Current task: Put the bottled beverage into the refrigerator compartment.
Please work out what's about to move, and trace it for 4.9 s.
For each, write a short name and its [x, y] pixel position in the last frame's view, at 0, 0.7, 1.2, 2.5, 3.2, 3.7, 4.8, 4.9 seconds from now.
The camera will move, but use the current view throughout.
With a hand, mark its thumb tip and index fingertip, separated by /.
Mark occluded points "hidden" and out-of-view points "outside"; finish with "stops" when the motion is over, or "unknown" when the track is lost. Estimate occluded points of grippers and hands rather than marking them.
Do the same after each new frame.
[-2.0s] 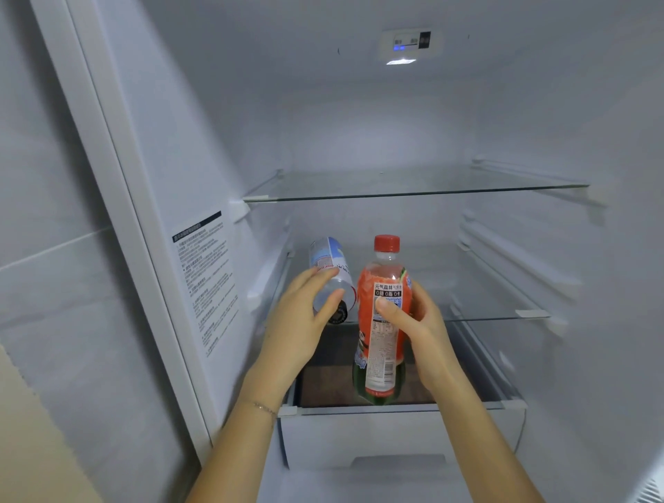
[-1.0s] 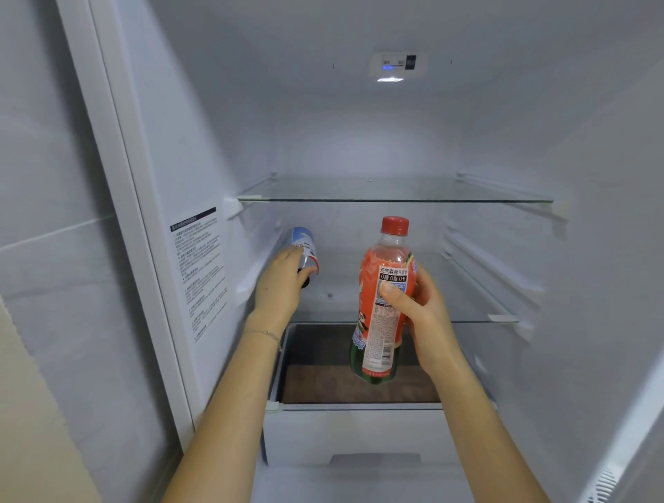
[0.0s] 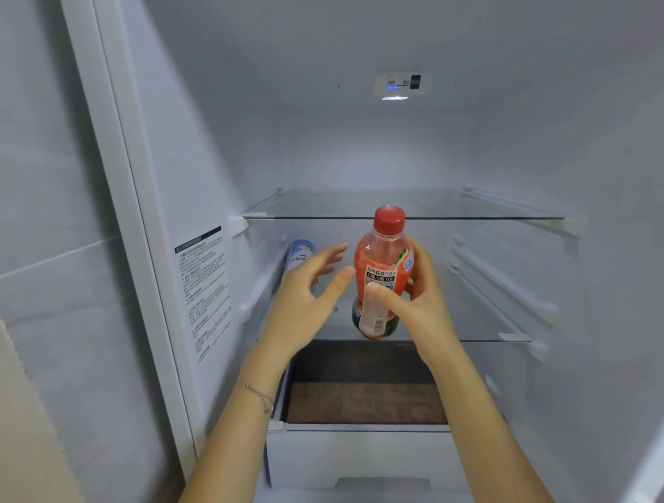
red bottle with red cap: [381, 275] [351, 285] [334, 276] [324, 270] hidden hidden hidden hidden
left hand: [350, 267]/[347, 242] [361, 302]/[345, 263] [349, 307]/[323, 266] [432, 334]/[414, 293] unknown
right hand: [364, 284]/[395, 239] [344, 311]/[350, 259] [339, 317]/[339, 265] [464, 358]/[500, 300] unknown

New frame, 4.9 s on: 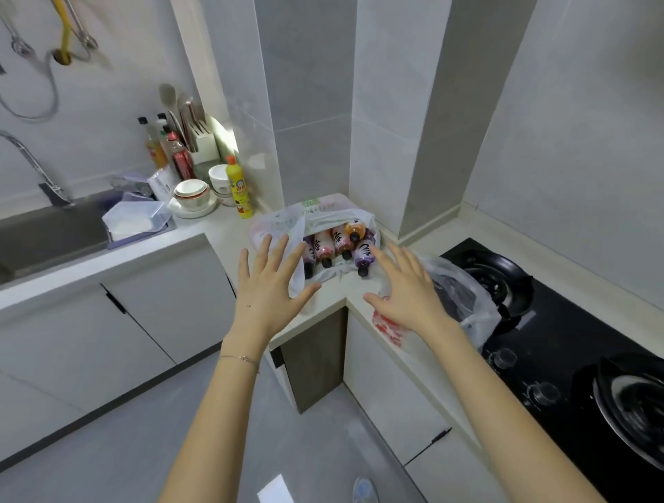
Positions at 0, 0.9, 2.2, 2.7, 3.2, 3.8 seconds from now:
orange bottle with black cap: [355, 230] [355, 230] [366, 212] [341, 226] [322, 259] [321, 259]
left hand: [317, 279]/[301, 240] [328, 222]/[323, 208] [346, 233]/[343, 205] [350, 231]/[341, 214] [332, 265]/[316, 249] [330, 261]/[314, 242]
right hand: [366, 289]/[374, 240] [348, 235]/[364, 222] [378, 202]/[375, 204] [339, 208]/[341, 209] [321, 227]/[322, 231] [345, 259]/[349, 253]

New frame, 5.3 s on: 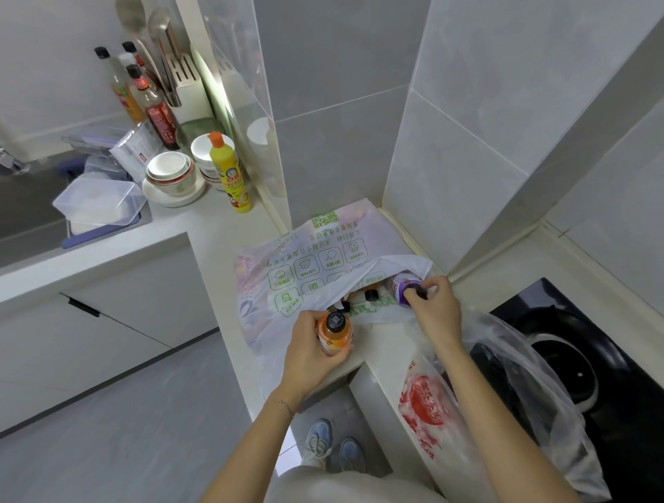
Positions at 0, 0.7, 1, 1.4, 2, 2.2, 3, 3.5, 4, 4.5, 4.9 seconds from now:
orange bottle with black cap: [334, 333] [334, 328] [334, 331] [337, 331] [297, 482] outside hidden hidden hidden hidden hidden
purple bottle with black cap: [409, 289] [377, 319] [375, 311] [374, 313] [354, 479] outside hidden hidden hidden hidden hidden
left hand: [353, 346]/[331, 319] [353, 341]/[330, 317] [353, 344]/[334, 318] [355, 353]/[336, 318] [325, 484]/[283, 458] outside unknown
right hand: [409, 292]/[420, 289] [378, 303]/[382, 298] [369, 314]/[375, 292] [362, 334]/[376, 296] [334, 430]/[329, 367] outside/[224, 485] unknown

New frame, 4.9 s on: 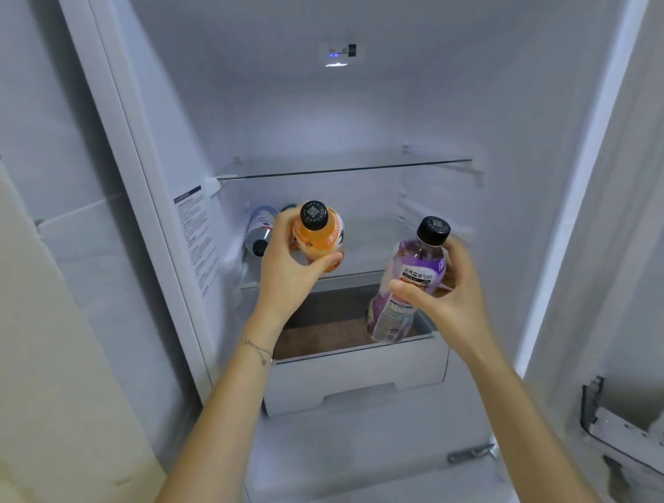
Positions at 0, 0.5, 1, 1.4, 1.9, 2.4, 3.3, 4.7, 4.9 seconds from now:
orange bottle with black cap: [319, 234] [318, 225] [324, 227] [334, 240] [330, 234] [324, 227] [323, 221] stops
purple bottle with black cap: [410, 281] [388, 273] [382, 269] [388, 273] [388, 256] [391, 222] [359, 223] [350, 219] [350, 219]
left hand: [342, 255]/[312, 213] [337, 234]/[315, 196] [334, 220]/[325, 202] [352, 253]/[335, 218] [348, 250]/[327, 219] [338, 240]/[316, 216] [353, 215]/[342, 199] [358, 232]/[344, 206] [374, 242]/[362, 219]
right hand: [389, 283]/[422, 237] [374, 275]/[401, 233] [370, 269]/[396, 233] [375, 274]/[401, 234] [374, 257]/[399, 223] [377, 227]/[407, 191] [347, 241]/[361, 206] [372, 248]/[395, 206] [400, 263]/[427, 223]

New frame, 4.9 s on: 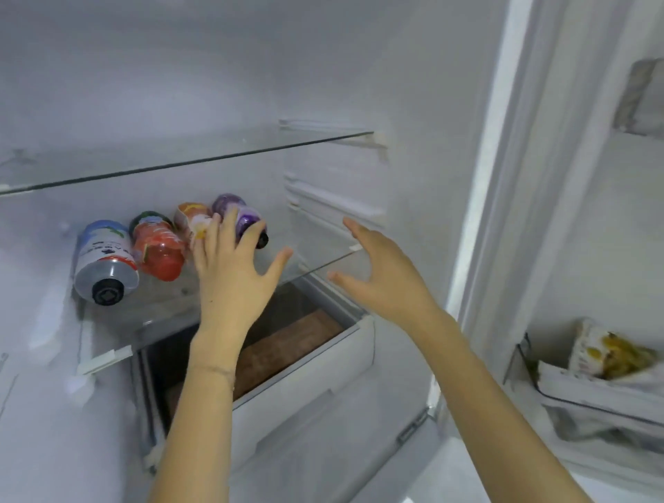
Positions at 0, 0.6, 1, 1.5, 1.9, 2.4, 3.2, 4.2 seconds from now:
left hand: [286, 249]/[262, 220] [505, 325]/[477, 263] outside unknown
right hand: [327, 269]/[345, 213] [578, 373]/[602, 289] outside unknown

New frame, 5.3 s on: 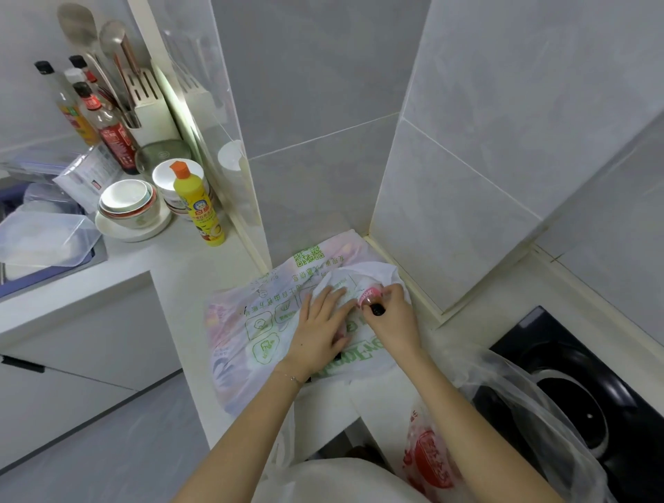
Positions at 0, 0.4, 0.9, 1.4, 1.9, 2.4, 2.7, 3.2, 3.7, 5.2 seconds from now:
pink bottle with black cap: [372, 301] [374, 309] [353, 307] [303, 327] [309, 347] [326, 371] [328, 368] [333, 369] [333, 370] outside
pink bottle with black cap: [332, 341] [332, 341] [332, 341] [332, 341] [338, 338] [350, 332] [354, 336] [366, 327] [379, 349] [283, 458]
left hand: [347, 335]/[352, 301] [380, 324]/[374, 282] [369, 321]/[354, 278] [321, 337]/[296, 300] [327, 362]/[303, 322] [344, 392]/[322, 350] [346, 392]/[325, 351] [349, 396]/[329, 352] [349, 398]/[329, 355] outside
right hand: [363, 305]/[380, 297] [373, 294]/[383, 294] [384, 266]/[383, 269] [340, 332]/[353, 329] [332, 353]/[335, 369] [354, 359]/[363, 372] [360, 367]/[369, 375] [373, 343]/[388, 342] [375, 330]/[385, 327] outside/[275, 475]

